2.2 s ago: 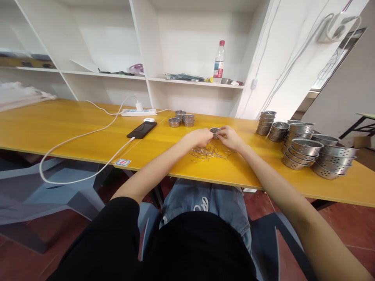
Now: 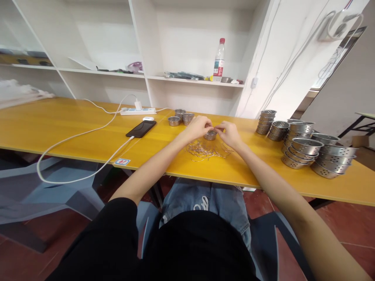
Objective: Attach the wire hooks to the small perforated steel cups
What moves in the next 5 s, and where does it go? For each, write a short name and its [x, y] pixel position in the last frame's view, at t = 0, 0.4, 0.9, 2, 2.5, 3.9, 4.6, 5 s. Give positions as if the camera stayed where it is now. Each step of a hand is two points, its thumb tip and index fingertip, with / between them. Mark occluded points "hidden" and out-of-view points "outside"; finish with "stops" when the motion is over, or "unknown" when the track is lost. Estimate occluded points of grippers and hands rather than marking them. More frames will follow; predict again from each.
left hand: [213, 128]/[211, 130] [205, 127]/[206, 129] [207, 127]/[208, 129] [207, 129]/[209, 132] [207, 129]/[210, 131] [215, 134]/[209, 135] [220, 130]/[209, 132] [218, 132]/[210, 134]
right hand: [215, 129]/[212, 131] [209, 135]/[212, 122] [206, 139]/[210, 122] [206, 139]/[208, 126] [206, 140]/[207, 127] [205, 138]/[205, 132] stops

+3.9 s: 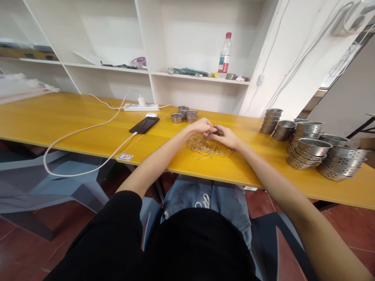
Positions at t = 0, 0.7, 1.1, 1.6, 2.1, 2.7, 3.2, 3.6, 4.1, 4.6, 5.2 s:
small perforated steel cup: [216, 131] [214, 131] [211, 134] [210, 135] [210, 134] [208, 131] [207, 133] stops
curved wire hook: [214, 128] [214, 127] [215, 128] [215, 129] [212, 128] [209, 130] [208, 132] stops
left hand: [218, 133]/[212, 133] [224, 129]/[212, 130] [222, 130]/[213, 132] [216, 131]/[214, 131] [207, 138]/[209, 124] [210, 144]/[215, 126] [210, 144]/[206, 133] stops
right hand: [208, 136]/[208, 130] [209, 132]/[207, 128] [208, 133]/[207, 131] [209, 130]/[211, 135] [212, 131]/[211, 132] [208, 136]/[206, 138] stops

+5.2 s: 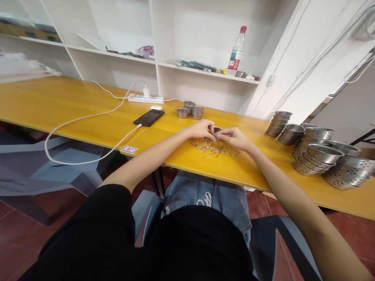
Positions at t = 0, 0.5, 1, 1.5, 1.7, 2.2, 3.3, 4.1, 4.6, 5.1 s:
curved wire hook: [217, 133] [218, 132] [217, 126] [220, 124] [220, 123] [221, 124] [220, 126] [220, 126] [220, 127] [218, 128]
right hand: [216, 137]/[213, 138] [216, 137]/[214, 138] [217, 126]/[217, 129] [219, 119]/[217, 119] [221, 121]/[216, 121] [221, 120]/[218, 120] [218, 125]/[222, 126] [220, 126]/[222, 126] [218, 126]/[221, 128] [214, 132]/[218, 132]

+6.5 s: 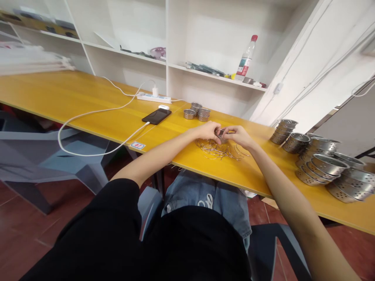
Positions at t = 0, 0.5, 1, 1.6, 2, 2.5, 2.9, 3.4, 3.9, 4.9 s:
small perforated steel cup: [222, 135] [222, 135] [222, 135] [223, 135] [224, 134] [197, 108] [192, 111] [191, 111] [200, 110] [190, 111]
small perforated steel cup: [309, 178] [309, 178] [309, 178] [309, 178] [309, 178] [309, 178] [309, 178] [309, 178] [309, 180] [259, 154]
small perforated steel cup: [315, 173] [315, 173] [315, 173] [315, 173] [315, 173] [315, 173] [315, 173] [315, 173] [313, 171] [262, 150]
small perforated steel cup: [321, 169] [321, 169] [321, 169] [321, 169] [321, 169] [321, 169] [321, 169] [321, 169] [319, 163] [265, 145]
small perforated steel cup: [330, 163] [330, 163] [330, 163] [330, 163] [330, 163] [330, 163] [330, 163] [330, 163] [328, 151] [269, 141]
left hand: [223, 145]/[217, 135] [223, 146]/[217, 135] [222, 144]/[217, 135] [222, 145]/[218, 135] [223, 145]/[218, 135] [201, 114]/[195, 108] [194, 115]/[189, 111] [194, 115]/[189, 111] [207, 107]/[205, 104] [216, 119]/[217, 118]
right hand: [222, 137]/[224, 137] [222, 137]/[224, 138] [225, 137]/[224, 142] [225, 136]/[226, 143] [222, 138]/[223, 146] [235, 130]/[232, 134] [238, 134]/[235, 135] [250, 134]/[247, 133] [317, 144]/[325, 143] [260, 149]/[271, 145]

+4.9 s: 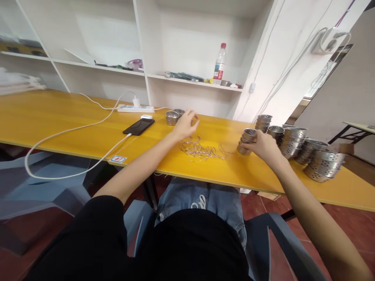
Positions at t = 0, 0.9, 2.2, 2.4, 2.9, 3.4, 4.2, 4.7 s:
small perforated steel cup: [243, 149] [205, 128] [197, 126] stops
small perforated steel cup: [246, 144] [214, 121] [217, 127] [214, 128] hidden hidden [209, 127] [210, 130]
small perforated steel cup: [247, 140] [216, 117] [230, 127] [224, 132] [218, 129] [218, 131] [217, 132] [220, 134]
small perforated steel cup: [250, 135] [219, 113] [231, 122] [226, 128] [220, 126] [232, 131] stops
left hand: [198, 122]/[198, 120] [207, 133]/[204, 118] [220, 131]/[217, 120] [218, 133]/[215, 125] [222, 133]/[218, 125] [220, 135]/[214, 125] [207, 131]/[207, 130] [213, 135]/[207, 135]
right hand: [242, 144]/[251, 139] [210, 124]/[215, 122] [224, 126]/[230, 128] [220, 131]/[225, 135] [217, 128]/[222, 133] [228, 133]/[232, 134] [214, 137]/[219, 137] [217, 136]/[222, 138]

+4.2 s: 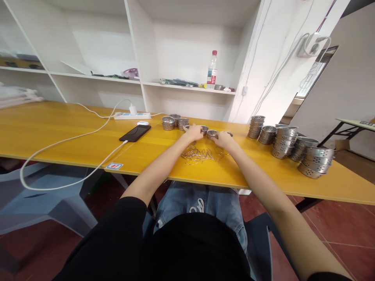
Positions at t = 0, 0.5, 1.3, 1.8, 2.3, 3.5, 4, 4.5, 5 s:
curved wire hook: hidden hidden hidden hidden hidden [215, 151] [213, 135] [217, 128] [216, 126]
left hand: [202, 134]/[202, 132] [208, 137]/[202, 138] [208, 131]/[204, 130] [206, 132]/[204, 132] [203, 132]/[201, 132] [206, 130]/[205, 130] [213, 128]/[211, 129] [220, 129]/[217, 130] [215, 128]/[215, 129]
right hand: [210, 139]/[215, 139] [212, 138]/[218, 140] [218, 144]/[221, 142] [221, 156]/[224, 153] [221, 152]/[224, 150] [216, 153]/[218, 152] [215, 141]/[218, 142] [215, 126]/[220, 128] [212, 125]/[217, 128]

